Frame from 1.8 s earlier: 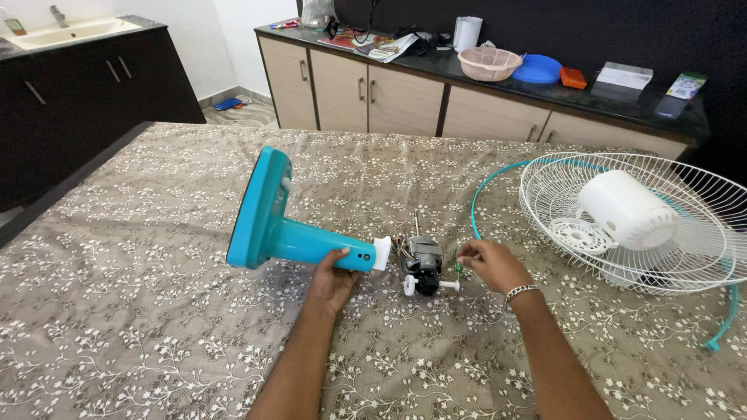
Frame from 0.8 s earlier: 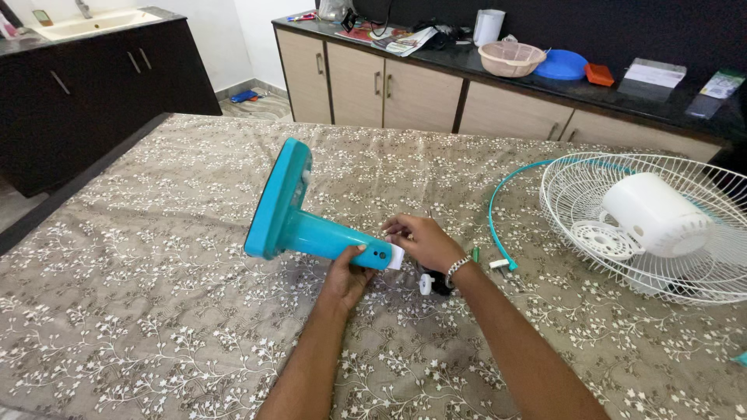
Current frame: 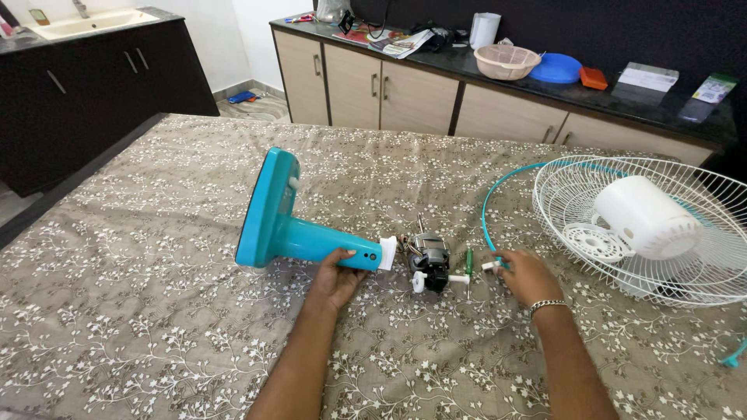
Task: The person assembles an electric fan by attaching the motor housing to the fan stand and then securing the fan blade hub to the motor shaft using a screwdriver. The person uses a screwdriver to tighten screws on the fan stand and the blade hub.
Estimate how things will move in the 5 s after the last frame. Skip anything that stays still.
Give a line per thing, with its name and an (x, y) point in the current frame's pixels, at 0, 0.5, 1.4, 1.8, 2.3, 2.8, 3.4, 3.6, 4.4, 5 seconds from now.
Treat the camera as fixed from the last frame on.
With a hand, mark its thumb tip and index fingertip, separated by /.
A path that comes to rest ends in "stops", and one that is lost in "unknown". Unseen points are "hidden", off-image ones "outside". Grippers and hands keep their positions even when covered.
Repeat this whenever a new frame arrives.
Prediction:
white wing knob bolt: (490, 265) (486, 243) (369, 255) stops
right hand: (493, 270)/(494, 256) (480, 250)/(484, 244) (367, 262)/(372, 255) (364, 264)/(361, 248) (360, 272)/(380, 255) (362, 272)/(365, 253) (361, 270)/(368, 247) (366, 263)/(376, 249) (367, 267)/(367, 247) (367, 270)/(369, 243)

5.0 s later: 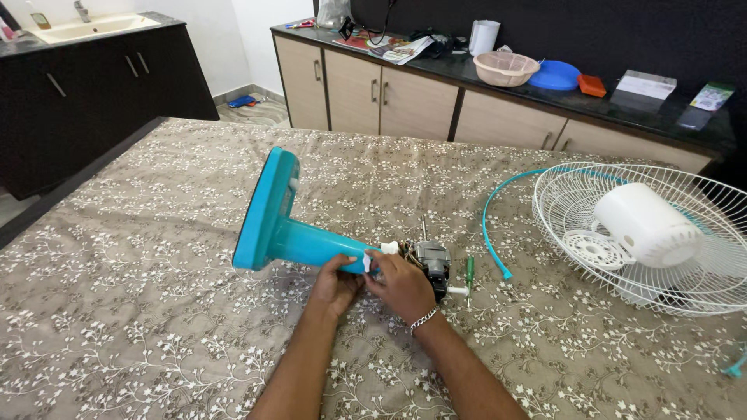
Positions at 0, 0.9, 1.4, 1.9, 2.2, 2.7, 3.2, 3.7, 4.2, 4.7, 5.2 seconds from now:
white wing knob bolt: (366, 262) (366, 259) (367, 262) (367, 260) (366, 257) (365, 256) (367, 259) (370, 255) (371, 251) stops
right hand: (366, 277)/(369, 250) (363, 277)/(365, 266) (361, 281)/(374, 270) (361, 280)/(364, 266) (366, 277)/(363, 261) (366, 274)/(363, 255) (366, 272)/(367, 250) (406, 233)/(408, 226) (443, 256)/(453, 256) (452, 326)/(447, 313) (458, 290)/(451, 292)

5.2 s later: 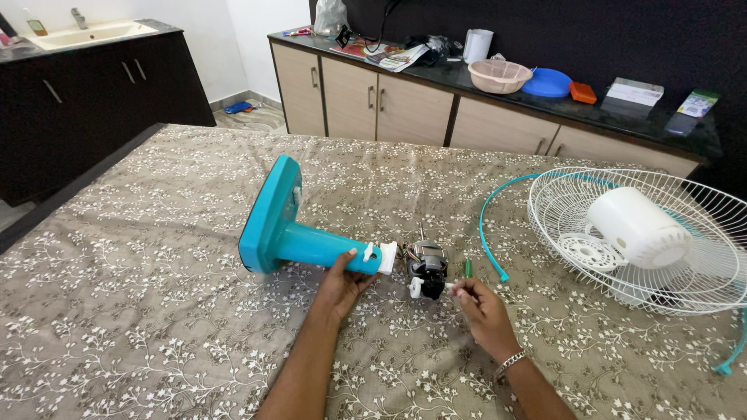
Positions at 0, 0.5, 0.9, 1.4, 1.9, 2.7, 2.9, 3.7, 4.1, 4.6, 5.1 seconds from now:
teal fan stand: (298, 240) (297, 239) (295, 240) (300, 231) (301, 259) (294, 268) (292, 253) stops
fan motor with shaft: (427, 268) (427, 268) (427, 268) (427, 268) (439, 256) (437, 269) stops
white wing knob bolt: (369, 251) (373, 252) (372, 252) (378, 245) (387, 247) hidden hidden hidden hidden hidden hidden
left hand: (353, 252)/(356, 252) (360, 256)/(360, 252) (362, 260)/(357, 249) (376, 274)/(361, 243) (386, 283)/(378, 259) (387, 261)/(374, 250) (375, 246)/(369, 244) (365, 249)/(365, 242) (369, 249)/(370, 244) stops
right hand: (458, 294)/(450, 295) (410, 276)/(399, 259) (392, 279)/(379, 260) (394, 277)/(386, 254) (410, 269)/(394, 254) (410, 260)/(397, 241) (402, 259)/(400, 251) (397, 260)/(396, 249) (387, 268)/(383, 261) (377, 267)/(386, 259) (379, 265)/(389, 259)

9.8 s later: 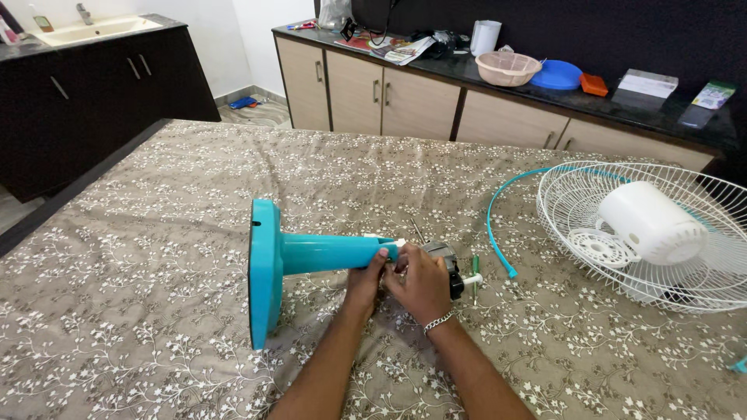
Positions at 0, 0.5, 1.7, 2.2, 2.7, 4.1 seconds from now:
right hand: (389, 268)/(403, 253) (390, 259)/(403, 250) (384, 261)/(396, 245) (386, 260)/(390, 235) (385, 265)/(388, 235) (387, 269)/(383, 240)

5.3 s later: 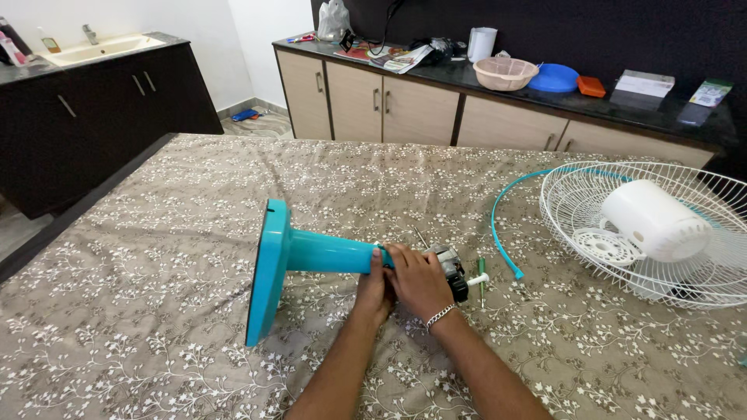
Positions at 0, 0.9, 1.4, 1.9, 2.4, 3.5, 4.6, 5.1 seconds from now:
left hand: (373, 249)/(390, 250) (375, 250)/(389, 253) (370, 253)/(387, 251) (368, 252)/(385, 255) (367, 250)/(354, 252) (371, 254)/(372, 252) (370, 255)/(375, 255) (352, 250)/(376, 243)
right hand: (386, 271)/(389, 244) (393, 272)/(388, 245) (386, 273)/(385, 244) (384, 272)/(387, 246) (381, 280)/(385, 250) (405, 271)/(420, 249) (384, 272)/(377, 255) (380, 268)/(379, 251)

